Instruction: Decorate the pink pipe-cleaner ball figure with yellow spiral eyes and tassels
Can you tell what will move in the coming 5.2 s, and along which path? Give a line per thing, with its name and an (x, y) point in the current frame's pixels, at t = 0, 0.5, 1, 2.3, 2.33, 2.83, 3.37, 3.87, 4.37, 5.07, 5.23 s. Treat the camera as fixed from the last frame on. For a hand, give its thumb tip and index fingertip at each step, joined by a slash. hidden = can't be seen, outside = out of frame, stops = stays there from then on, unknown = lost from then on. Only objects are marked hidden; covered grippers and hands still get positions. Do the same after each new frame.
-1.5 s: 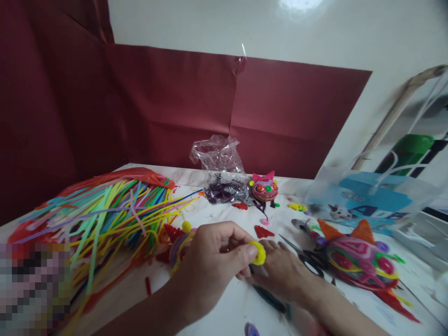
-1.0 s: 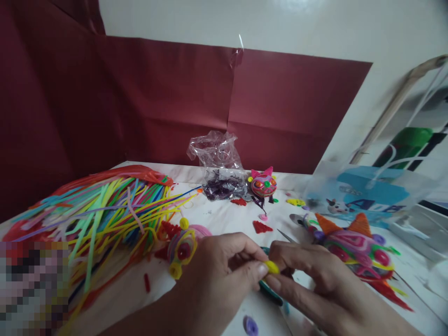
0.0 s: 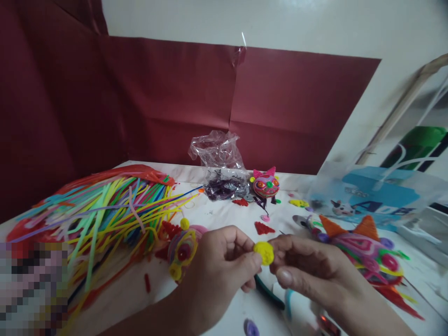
yellow pipe-cleaner spiral: (264, 253) (269, 260) (276, 269) (277, 266) (277, 267) (277, 247) (225, 243) (146, 255) (149, 250) (193, 281) (191, 278)
pink pipe-cleaner ball figure with red ears: (186, 248) (186, 248) (186, 248) (186, 248) (186, 248) (186, 248) (186, 248) (186, 248) (177, 271) (192, 275) (191, 274)
left hand: (262, 256)/(258, 261) (267, 266)/(263, 276) (278, 272)/(270, 283) (281, 262)/(272, 271) (282, 264)/(272, 272) (279, 257)/(268, 257) (227, 245)/(220, 249) (149, 253)/(151, 246) (151, 250)/(148, 249) (191, 279)/(192, 279) (192, 276)/(192, 279)
right hand: (272, 271)/(268, 271) (266, 269)/(277, 290) (275, 265)/(280, 277) (277, 267)/(280, 276) (277, 268)/(280, 277) (279, 247)/(278, 255) (255, 275)/(259, 282) (189, 248)/(200, 216) (200, 255)/(203, 242) (225, 274)/(215, 252) (221, 276)/(210, 255)

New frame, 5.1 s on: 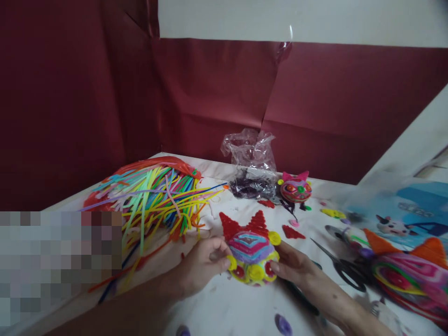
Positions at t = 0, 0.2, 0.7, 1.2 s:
yellow pipe-cleaner spiral: (232, 263) (231, 260) (231, 258) (234, 236)
pink pipe-cleaner ball figure with red ears: (251, 253) (250, 251) (255, 258) (258, 259)
left hand: (230, 261)/(230, 261) (232, 258)/(232, 261) (232, 256)/(233, 259) (235, 235)/(235, 235)
right hand: (268, 262)/(253, 242) (265, 262)/(250, 243) (267, 270)/(265, 239) (269, 268)/(270, 249)

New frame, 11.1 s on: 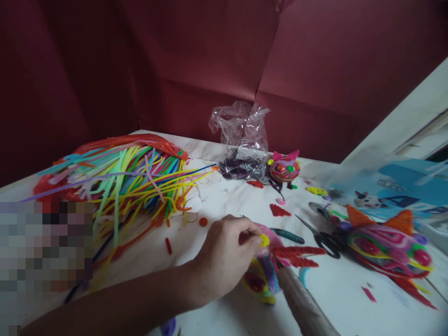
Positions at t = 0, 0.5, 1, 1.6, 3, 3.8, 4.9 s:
yellow pipe-cleaner spiral: (264, 241) (262, 236) (262, 238) (253, 229) (216, 230) stops
pink pipe-cleaner ball figure with red ears: (265, 266) (265, 266) (265, 266) (262, 252) (235, 254) stops
left hand: (261, 244)/(266, 246) (260, 234)/(260, 239) (260, 234)/(260, 239) (248, 226)/(251, 231) (211, 227)/(214, 229) stops

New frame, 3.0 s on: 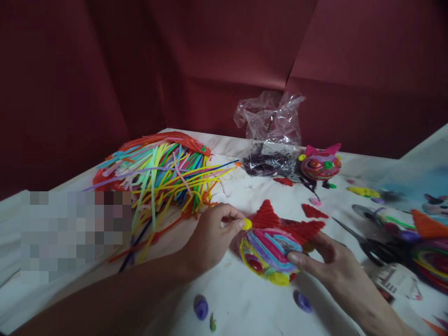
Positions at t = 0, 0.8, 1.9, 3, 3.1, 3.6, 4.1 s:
right hand: (286, 248)/(287, 241) (286, 247)/(287, 239) (283, 250)/(296, 254) (283, 248)/(285, 243) (285, 245)/(284, 238) (285, 245)/(288, 241) (284, 248)/(286, 243)

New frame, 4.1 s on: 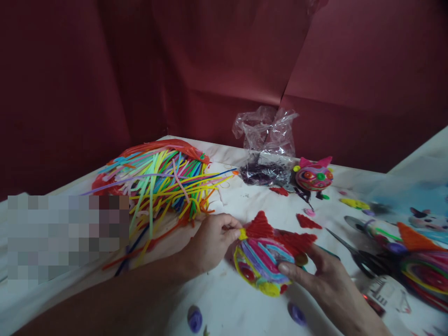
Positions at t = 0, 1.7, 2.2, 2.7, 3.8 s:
yellow pipe-cleaner spiral: (242, 234) (232, 212) (237, 179) (243, 181) (243, 185)
pink pipe-cleaner ball figure with red ears: (265, 261) (261, 228) (266, 193) (264, 191) (261, 194)
left hand: (239, 232)/(244, 234) (259, 250)/(253, 211) (261, 209)/(253, 185) (260, 204)/(255, 190) (252, 197)/(254, 194)
right hand: (278, 258)/(280, 253) (271, 227)/(278, 184) (283, 214)/(271, 193) (267, 205)/(265, 199) unknown

